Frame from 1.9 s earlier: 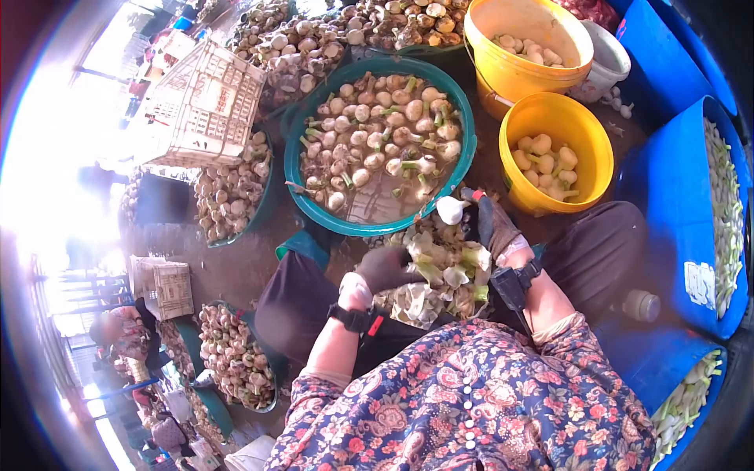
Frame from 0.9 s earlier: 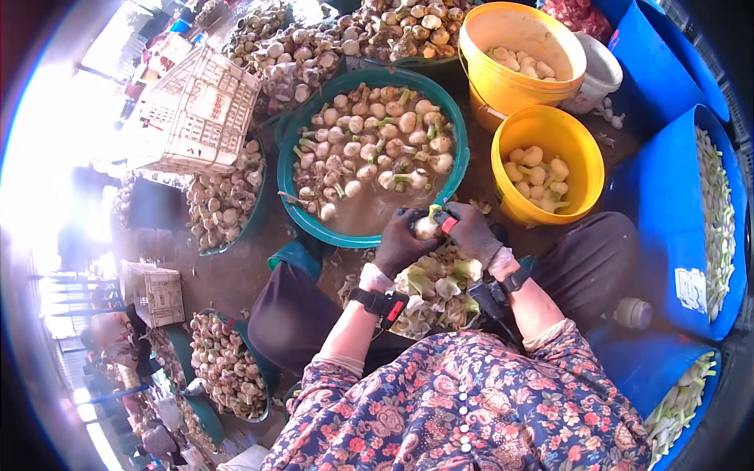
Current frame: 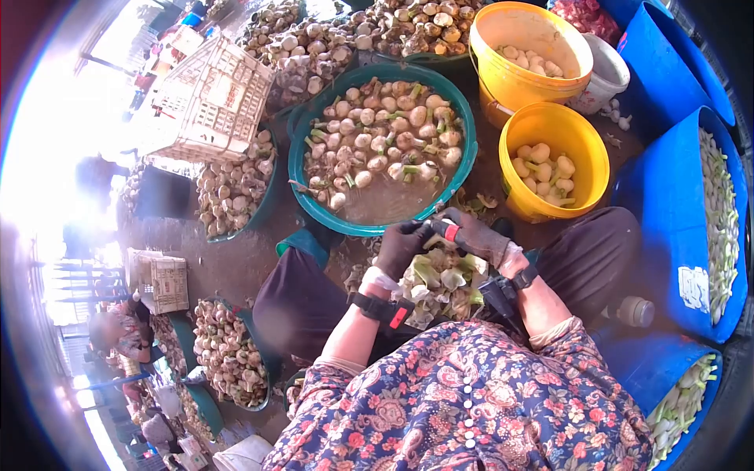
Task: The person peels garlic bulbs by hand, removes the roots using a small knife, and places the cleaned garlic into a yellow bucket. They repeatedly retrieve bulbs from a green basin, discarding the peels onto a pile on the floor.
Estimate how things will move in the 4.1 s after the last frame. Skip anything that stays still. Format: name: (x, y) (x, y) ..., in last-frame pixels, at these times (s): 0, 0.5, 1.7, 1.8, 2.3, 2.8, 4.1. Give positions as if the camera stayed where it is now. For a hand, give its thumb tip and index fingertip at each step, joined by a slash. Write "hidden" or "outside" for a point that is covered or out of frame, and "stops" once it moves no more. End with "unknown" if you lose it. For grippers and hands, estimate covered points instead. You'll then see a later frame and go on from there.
small knife: (434, 217) hidden hidden hidden (507, 111) hidden hidden
garlic bulb: (443, 230) (428, 229) (441, 210) (442, 210) (528, 12) hidden hidden
garlic bulb: hidden hidden hidden hidden hidden (438, 201) (431, 225)
left hand: (428, 225)/(431, 226) (418, 233)/(417, 225) (419, 212)/(414, 211) (405, 212)/(396, 212) (438, 166)/(428, 175) (453, 211)/(439, 188) (419, 217)/(419, 213)
right hand: (438, 233)/(440, 227) (436, 231)/(431, 218) (458, 200)/(447, 211) (459, 200)/(448, 214) (525, 130)/(503, 125) (451, 194)/(458, 198) (441, 230)/(434, 204)

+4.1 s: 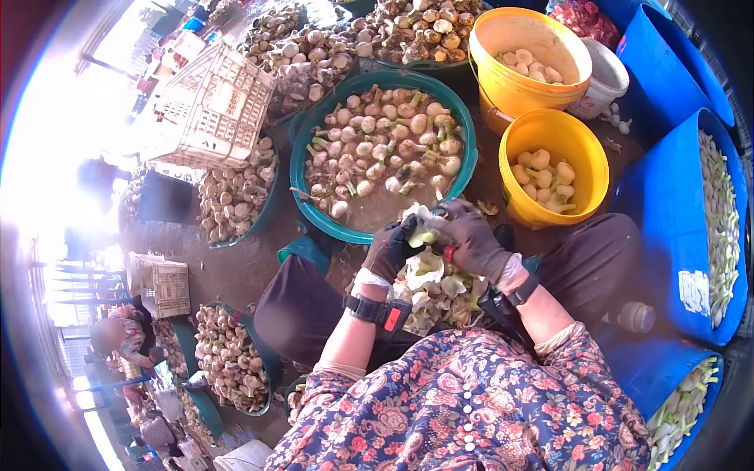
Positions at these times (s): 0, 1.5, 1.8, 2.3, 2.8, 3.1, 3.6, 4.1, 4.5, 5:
garlic bulb: hidden (441, 206) (440, 220) (447, 235) (438, 231) (432, 232) (454, 217) (497, 104) hidden hidden
left hand: (419, 226)/(419, 221) (451, 215)/(448, 201) (452, 233)/(445, 208) (449, 242)/(433, 211) (433, 251)/(437, 233) (425, 241)/(424, 228) (424, 285)/(407, 277) (421, 210)/(403, 206) (421, 237)/(423, 216) (433, 249)/(429, 226)
right hand: (441, 238)/(434, 212) (454, 199)/(459, 208) (452, 209)/(455, 217) (450, 214)/(441, 229) (445, 235)/(433, 218) (444, 230)/(439, 218) (469, 203)/(458, 214) (525, 140)/(498, 145) (446, 207)/(444, 226) (449, 218)/(444, 234)

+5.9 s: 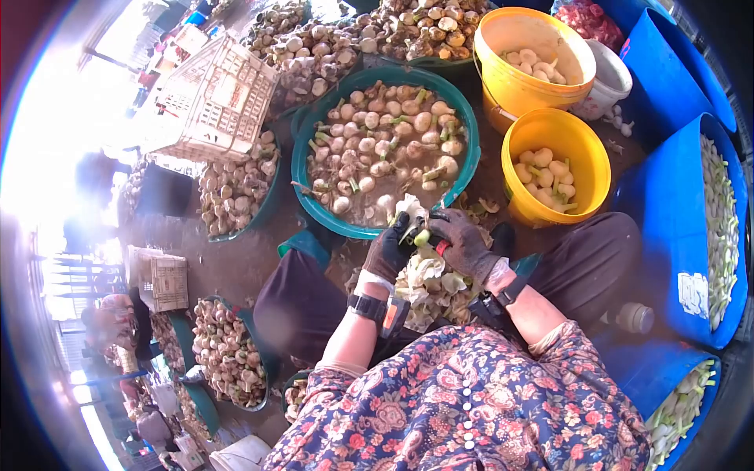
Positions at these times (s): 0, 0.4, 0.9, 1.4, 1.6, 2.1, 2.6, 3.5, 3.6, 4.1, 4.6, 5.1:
small knife: hidden hidden hidden hidden hidden hidden hidden (443, 217) (442, 217) (444, 212) (446, 208) (465, 196)
garlic bulb: (424, 235) (433, 230) (451, 214) (458, 212) (496, 172) (561, 153) stops
garlic bulb: (385, 204) (385, 204) (385, 204) (385, 204) (385, 204) (420, 199) (435, 214) (450, 243) (451, 245) (437, 235) (471, 214) (571, 186)
left hand: (408, 231)/(410, 218) (400, 227)/(403, 218) (428, 262)/(428, 235) (387, 234)/(396, 229) (388, 227)/(380, 214) (418, 207)/(411, 203) (447, 223)/(434, 195) (445, 249)/(423, 220) (445, 256)/(434, 235) (419, 231)/(425, 227) (375, 293)/(383, 294) (429, 204)/(420, 188)
right hand: (438, 240)/(429, 221) (444, 220)/(442, 212) (470, 199)/(452, 202) (476, 204)/(460, 205) (513, 173)/(484, 168) (449, 198)/(442, 204) (445, 231)/(442, 233) (451, 225)/(438, 239) (449, 224)/(442, 240) (439, 243)/(436, 227) (491, 199)/(477, 206) (486, 184)/(464, 203)

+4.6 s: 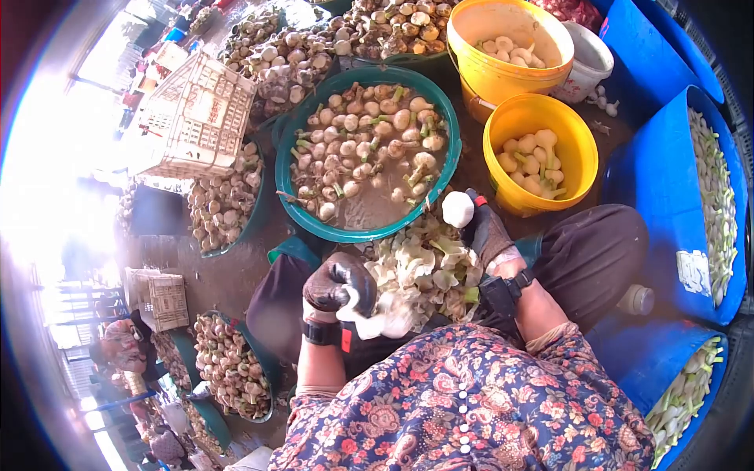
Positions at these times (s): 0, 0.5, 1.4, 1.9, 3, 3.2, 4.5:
small knife: (429, 205) (446, 191) (431, 202) (426, 213) (426, 203) hidden hidden
garlic bulb: (457, 208) (557, 172) stops
garlic bulb: hidden (415, 192) (430, 224) (436, 227) (441, 208) (434, 207) (430, 212)
left hand: (356, 299)/(366, 299) (414, 202)/(404, 186) (440, 236)/(431, 209) (427, 235)/(426, 223) (418, 231)/(414, 220) (431, 207)/(433, 204) (415, 224)/(411, 218)
right hand: (474, 191)/(460, 200) (467, 176)/(446, 198) (439, 208)/(431, 225) (432, 232)/(438, 221) (454, 197)/(449, 203) (445, 202)/(446, 201) (445, 199)/(447, 204)

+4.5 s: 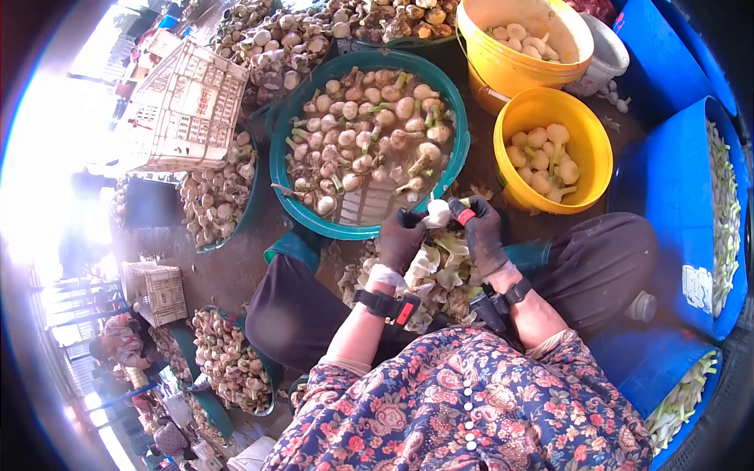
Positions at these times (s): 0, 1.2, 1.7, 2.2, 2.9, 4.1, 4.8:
garlic bulb: hidden (429, 224) (432, 244) (432, 247) (427, 246) (416, 242) (420, 277)
left hand: (420, 225)/(416, 217) (444, 238)/(430, 212) (439, 255)/(431, 222) (420, 233)/(420, 229) (415, 242)/(417, 231) (405, 234)/(411, 230) (371, 207)/(372, 208)
right hand: (454, 203)/(456, 207) (440, 210)/(439, 215) (435, 231)/(435, 242) (430, 230)/(432, 243) (429, 239)/(433, 251) (420, 250)/(417, 235) (431, 286)/(419, 274)

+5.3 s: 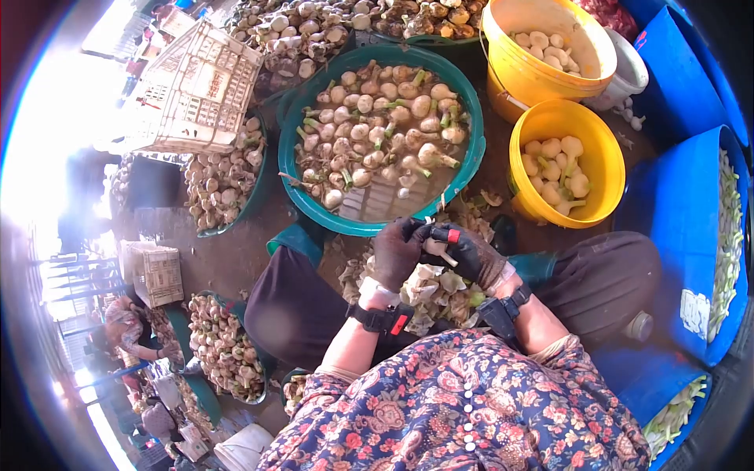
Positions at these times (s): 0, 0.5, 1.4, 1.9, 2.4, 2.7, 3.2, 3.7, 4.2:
small knife: (443, 208) (443, 204) hidden hidden (442, 209) (442, 209) (443, 208) (502, 123) hidden
garlic bulb: (435, 245) (434, 240) (544, 18) hidden hidden hidden hidden hidden hidden
garlic bulb: hidden hidden hidden (432, 217) (451, 243) (434, 242) (458, 218) outside hidden
left hand: (426, 227)/(425, 228) (408, 213)/(415, 219) (409, 168)/(397, 162) (447, 229)/(438, 206) (441, 246)/(438, 225) (426, 244)/(426, 225) (431, 284)/(432, 275) (413, 190)/(397, 188) (448, 235)/(429, 205)
right hand: (428, 249)/(420, 240) (433, 248)/(422, 232) (521, 135)/(484, 146) (441, 204)/(444, 207) (443, 229)/(447, 246) (437, 250)/(432, 233) (473, 205)/(461, 210) (543, 129)/(498, 135) (441, 208)/(449, 215)

